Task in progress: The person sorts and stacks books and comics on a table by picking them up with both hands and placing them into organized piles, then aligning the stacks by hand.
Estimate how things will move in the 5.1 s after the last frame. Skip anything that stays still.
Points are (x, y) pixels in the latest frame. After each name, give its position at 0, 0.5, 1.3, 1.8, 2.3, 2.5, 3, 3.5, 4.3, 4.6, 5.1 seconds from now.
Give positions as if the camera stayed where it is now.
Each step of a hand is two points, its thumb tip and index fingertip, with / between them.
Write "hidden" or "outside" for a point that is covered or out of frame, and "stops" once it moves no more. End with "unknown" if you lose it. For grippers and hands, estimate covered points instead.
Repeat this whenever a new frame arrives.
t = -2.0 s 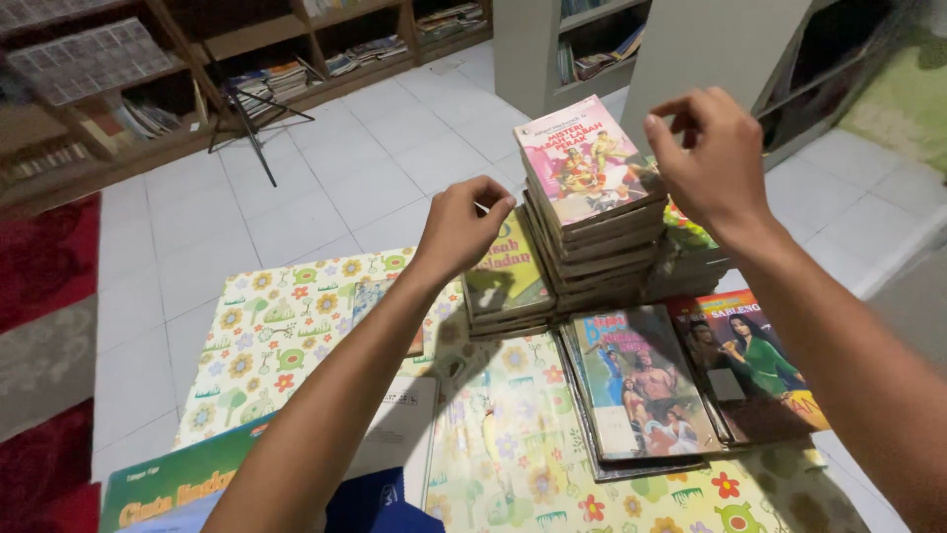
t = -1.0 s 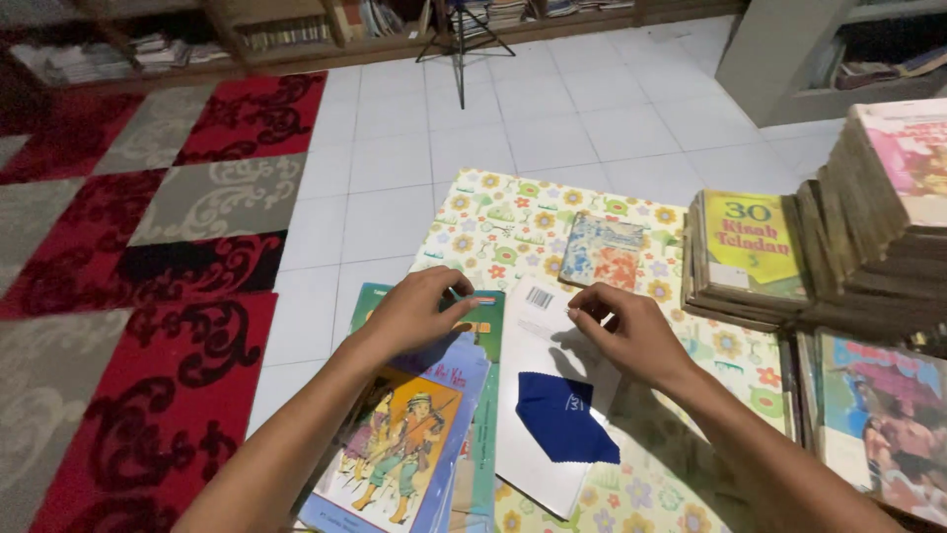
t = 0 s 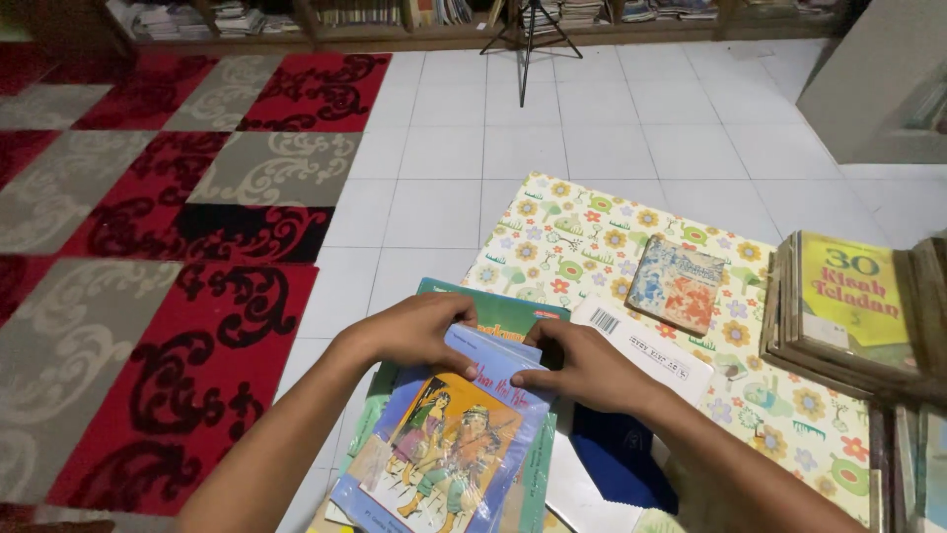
stack of blue-covered storybooks: (447, 441) (578, 403) (798, 406) (837, 401) (843, 396) (812, 383) (629, 268) (560, 239) (562, 207) stops
teal Surawin picture book: (536, 474) (536, 474) (536, 474) (536, 474) (536, 474) (536, 474) (536, 474) (536, 474) (430, 455) (479, 397) (573, 258)
left hand: (466, 381)/(458, 339) (563, 318)/(549, 296) (731, 378)/(728, 336) (756, 397)/(771, 363) (748, 391)/(745, 360) (742, 381)/(730, 342) (602, 273)/(578, 252) (508, 262)/(507, 252) (350, 521)/(394, 374) (432, 399)/(438, 308) (513, 239)/(503, 206)
right hand: (520, 384)/(530, 354) (600, 379)/(605, 362) (806, 404)/(828, 369) (813, 429)/(836, 401) (819, 427)/(856, 389) (813, 407)/(857, 353) (664, 293)/(672, 260) (594, 248)/(602, 217) (452, 438)/(452, 383) (509, 362)/(513, 349) (634, 259)/(641, 243)

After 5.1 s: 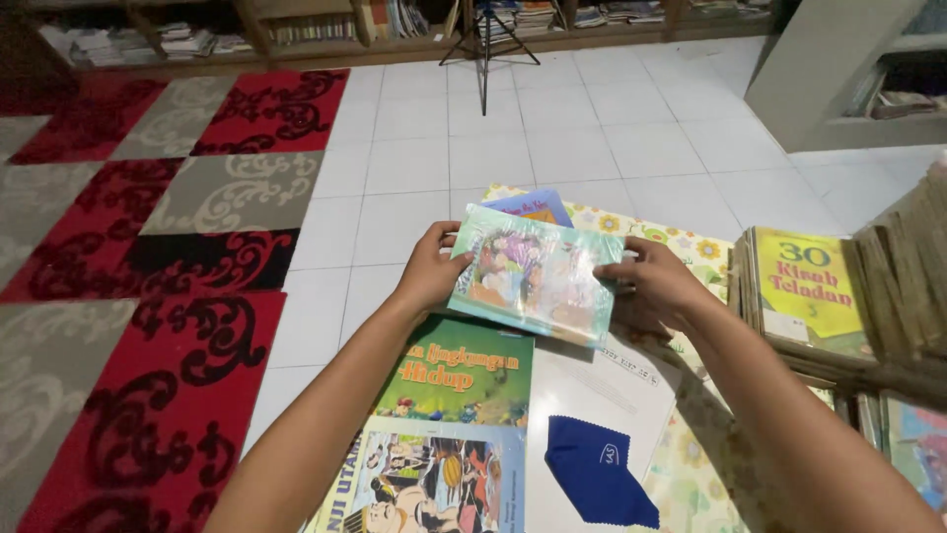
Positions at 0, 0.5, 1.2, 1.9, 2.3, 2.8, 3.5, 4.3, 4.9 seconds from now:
teal Surawin picture book: (533, 275) (533, 244) (510, 265) stops
book stack with Panji Utama and green Cinta Lingkungan covers: (444, 429) (444, 429) (431, 444) (416, 451) (410, 444) (413, 431) (435, 385) (564, 225) (554, 244)
left hand: (471, 260)/(459, 225) (465, 260)/(449, 234) (359, 418)/(331, 375) (353, 476)/(347, 425) (341, 474)/(348, 439) (355, 448)/(360, 428) (380, 397)/(368, 352) (518, 235)/(497, 211) (533, 307)/(534, 300)
right hand: (592, 274)/(599, 256) (571, 244)/(594, 212) (493, 394)/(529, 383) (460, 463)/(487, 370) (469, 453)/(482, 370) (478, 428)/(499, 379) (490, 415)/(494, 413) (599, 254)/(603, 259) (627, 329)/(642, 298)

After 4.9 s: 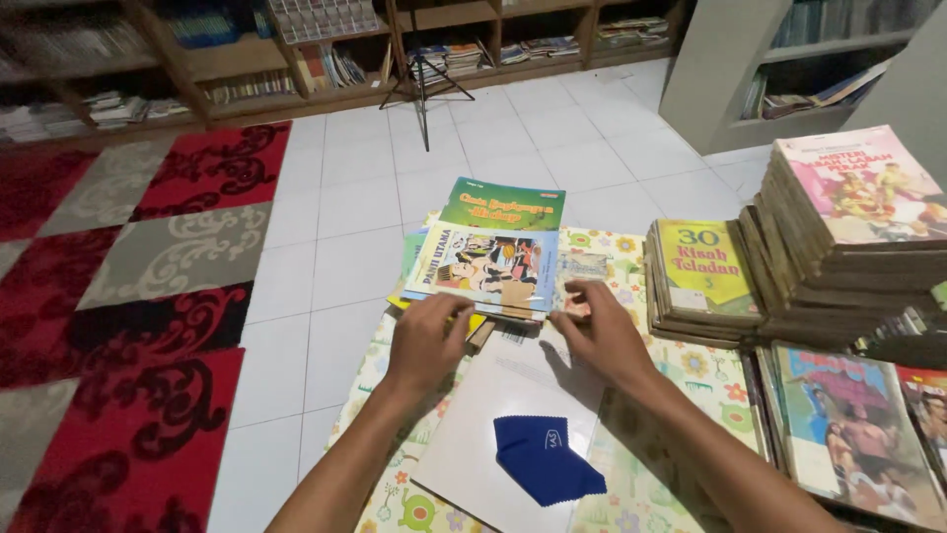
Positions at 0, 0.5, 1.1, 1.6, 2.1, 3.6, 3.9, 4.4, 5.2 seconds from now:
dark blue cloth: (545, 459) (544, 461) (561, 427) (602, 444) (643, 510) (666, 507) stops
white book with barcode: (515, 429) (515, 429) (515, 429) (515, 429) (515, 429) (561, 466) (552, 455) (497, 318) (479, 249)
left hand: (469, 311)/(470, 305) (531, 431)/(537, 408) (547, 439)/(551, 424) (582, 478)/(585, 470) (634, 509)/(638, 473) (524, 412)/(524, 394) (513, 391)/(516, 369) (447, 290)/(446, 279) (451, 242)/(437, 223)
right hand: (556, 319)/(567, 290) (567, 479)/(556, 420) (596, 416)/(581, 409) (674, 471)/(658, 456) outside/(690, 497) (601, 415)/(626, 361) (607, 399)/(633, 355) (560, 322)/(563, 290) (522, 248)/(523, 234)

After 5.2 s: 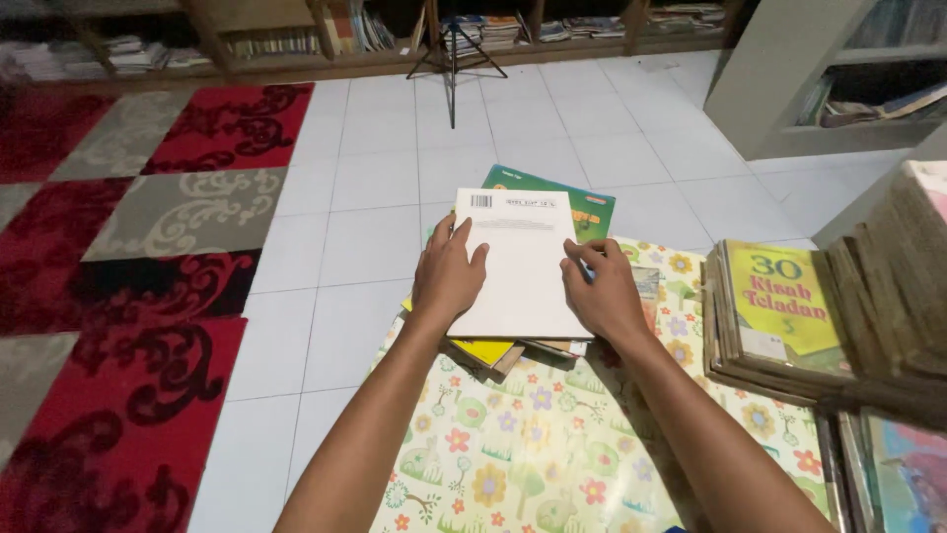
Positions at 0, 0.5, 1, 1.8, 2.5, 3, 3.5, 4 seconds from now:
small worn blue and orange book: (644, 293) (644, 293) (626, 312) (634, 350) (647, 367) (645, 367) (668, 374) (654, 388)
left hand: (482, 250)/(467, 226) (564, 299)/(555, 274) (610, 359)/(609, 340) (629, 429)/(620, 380) (635, 426)/(609, 375) (619, 401)/(615, 377) (632, 418)/(634, 393) (616, 422)/(619, 390)
right hand: (563, 265)/(563, 248) (627, 355)/(627, 320) (643, 367)/(626, 347) (664, 408)/(664, 379) (673, 416)/(684, 380) (666, 421)/(682, 400) (680, 408)/(692, 383) (679, 428)/(681, 404)

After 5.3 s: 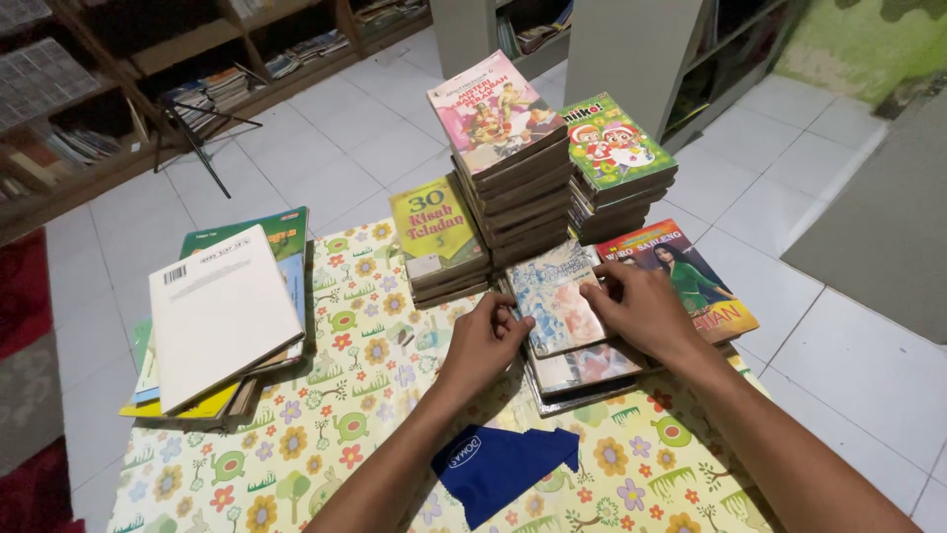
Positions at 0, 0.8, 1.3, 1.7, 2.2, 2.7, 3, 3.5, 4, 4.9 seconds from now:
small worn blue and orange book: (559, 301) (558, 302) (600, 284) (670, 275) stops
small stack of old paperback comics: (582, 370) (582, 370) (582, 370) (582, 370) (582, 370) (570, 331) (569, 331) (542, 329) (383, 323) (376, 317)
old paperback comic with blue illustrated cover: (582, 364) (582, 364) (582, 364) (582, 364) (582, 364) (570, 322) (570, 321) (540, 326) (383, 352) (378, 351)
left hand: (530, 325)/(515, 308) (525, 328)/(511, 311) (572, 319)/(555, 297) (639, 294)/(626, 279) (550, 315)/(542, 304) (541, 316)/(489, 306) (539, 313)/(509, 317) (517, 339)/(494, 311) (357, 376)/(323, 322) (363, 386)/(329, 333)
right hand: (589, 294)/(592, 281) (589, 296)/(588, 282) (641, 281)/(634, 263) (712, 273)/(710, 256) (631, 313)/(625, 295) (589, 357)/(583, 316) (590, 357)/(585, 318) (552, 332)/(578, 275) (428, 351)/(419, 298) (415, 362)/(417, 326)

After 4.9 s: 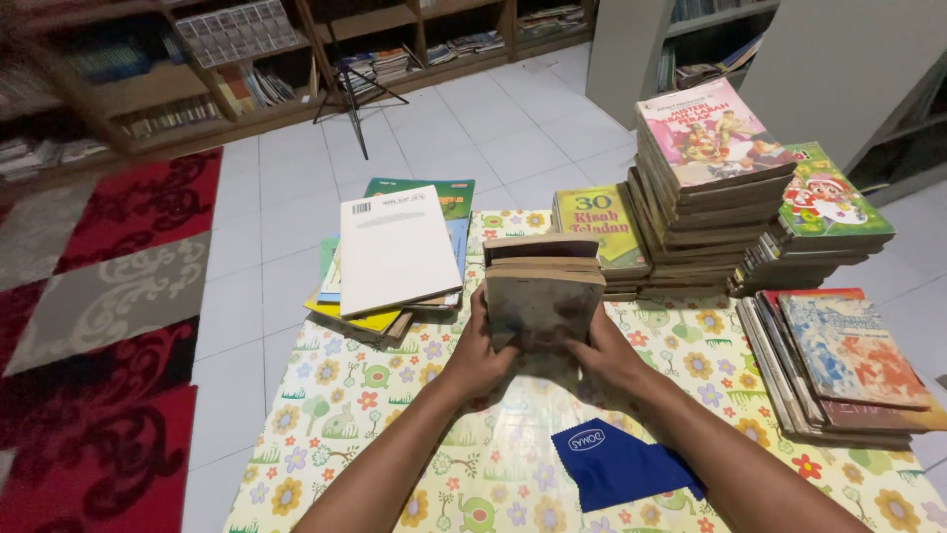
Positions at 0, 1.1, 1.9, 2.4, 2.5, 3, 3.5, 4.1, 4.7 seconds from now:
small stack of old paperback comics: (542, 284) (544, 286) (553, 290) (568, 293) stops
old paperback comic with blue illustrated cover: (542, 314) (540, 310) (506, 306) (440, 276) (450, 279) (457, 277) (449, 273) (459, 286) (470, 303)
left hand: (518, 341)/(500, 286) (508, 319)/(485, 286) (467, 311)/(458, 296) (412, 296)/(399, 284) (423, 297)/(409, 284) (432, 299)/(417, 292) (424, 295)/(407, 289) (431, 301)/(417, 292) (469, 317)/(461, 298)
right hand: (558, 338)/(565, 306) (558, 328)/(562, 301) (572, 316)/(569, 290) (590, 311)/(592, 284) (591, 309)/(592, 286) (588, 314)/(594, 287) (588, 308)/(593, 287) (599, 300)/(592, 263) (596, 307)/(590, 273)

